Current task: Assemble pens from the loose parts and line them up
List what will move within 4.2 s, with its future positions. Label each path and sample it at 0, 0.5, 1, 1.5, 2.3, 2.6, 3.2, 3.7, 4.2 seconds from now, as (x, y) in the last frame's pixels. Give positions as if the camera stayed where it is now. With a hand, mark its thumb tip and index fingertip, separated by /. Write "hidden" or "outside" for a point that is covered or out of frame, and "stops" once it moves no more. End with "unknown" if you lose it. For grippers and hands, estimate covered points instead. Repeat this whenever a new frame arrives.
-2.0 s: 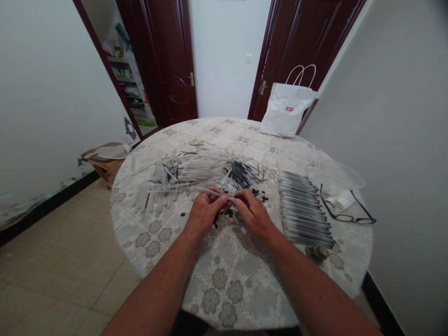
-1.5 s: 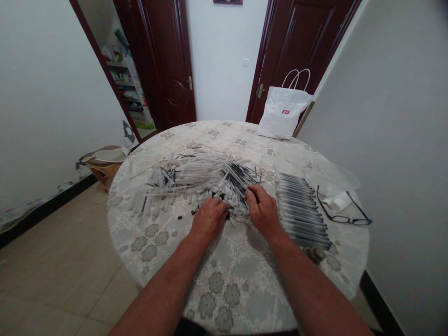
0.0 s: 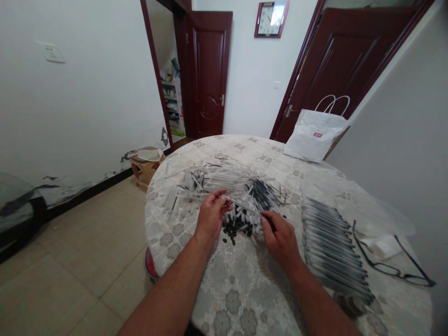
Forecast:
translucent gel pen: (251, 210) (249, 213) (252, 210) (250, 211) (247, 214) (247, 215) (259, 216) (324, 199) (318, 199)
clear pen cap: (223, 199) (225, 200) (228, 201) (229, 201) (230, 203) (234, 205) (247, 210) hidden hidden
left hand: (227, 197)/(225, 192) (228, 198)/(223, 196) (235, 202)/(232, 198) (227, 197)/(225, 199) (229, 197)/(228, 198) (230, 197)/(228, 199) (249, 210)/(247, 206) (236, 199)/(234, 201) (233, 199)/(232, 201)
right hand: (264, 220)/(260, 216) (263, 221)/(258, 217) (264, 220)/(260, 216) (263, 221)/(259, 217) (257, 223)/(253, 219) (255, 222)/(252, 223) (262, 224)/(259, 225) (330, 200)/(327, 201) (326, 204)/(319, 202)

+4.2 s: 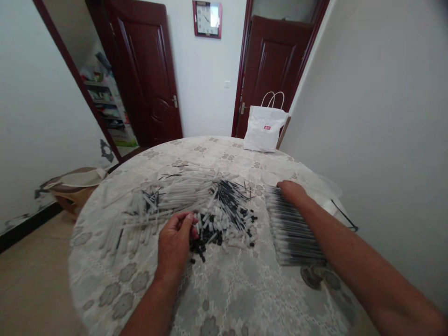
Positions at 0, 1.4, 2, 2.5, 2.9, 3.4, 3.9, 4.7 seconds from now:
translucent gel pen barrel: hidden hidden (192, 214) (183, 218) (173, 214) (183, 215) (197, 221) (190, 219)
black ink refill: hidden hidden (236, 218) (216, 227) (209, 228) (211, 229) hidden hidden
left hand: (193, 214)/(193, 216) (214, 229)/(217, 225) (201, 216)/(200, 216) (187, 213)/(185, 216) (184, 213)/(185, 216) (195, 215)/(195, 216) (204, 218)/(203, 221) (192, 214)/(191, 217)
right hand: (283, 190)/(278, 190) (225, 219)/(225, 213) (238, 226)/(239, 226) (226, 233)/(224, 234) (225, 237)/(223, 239) (224, 236)/(221, 238) (222, 234)/(222, 228) (221, 244)/(225, 243)

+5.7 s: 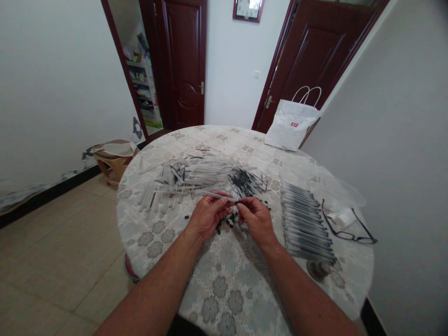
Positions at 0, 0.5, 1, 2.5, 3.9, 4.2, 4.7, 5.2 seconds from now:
translucent gel pen barrel: (219, 196) (218, 196) (219, 196) (223, 199) (252, 189) (252, 187) (251, 188) (249, 189)
left hand: (229, 199)/(226, 196) (231, 200)/(228, 197) (231, 200)/(229, 197) (232, 202)/(229, 199) (233, 214)/(234, 211) (229, 220)/(230, 216) (231, 221)/(231, 217) (227, 211)/(230, 206)
right hand: (238, 204)/(239, 204) (238, 206)/(239, 203) (241, 206)/(240, 204) (241, 207)/(238, 212) (257, 198)/(255, 194) stops

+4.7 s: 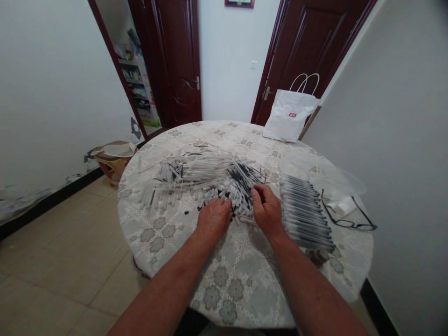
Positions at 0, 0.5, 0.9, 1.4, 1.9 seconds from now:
translucent gel pen barrel: (248, 181) (246, 182) (230, 194) (230, 191) (226, 190)
clear pen cap: hidden hidden (202, 187) (205, 188) (222, 199)
left hand: (230, 214)/(230, 211) (225, 205)/(229, 200) (203, 182)/(201, 182) (208, 183)/(205, 183) (230, 196)/(228, 195)
right hand: (254, 192)/(252, 188) (253, 193)/(251, 189) (240, 204)/(237, 200) (241, 201)/(239, 197) (233, 200)/(234, 198)

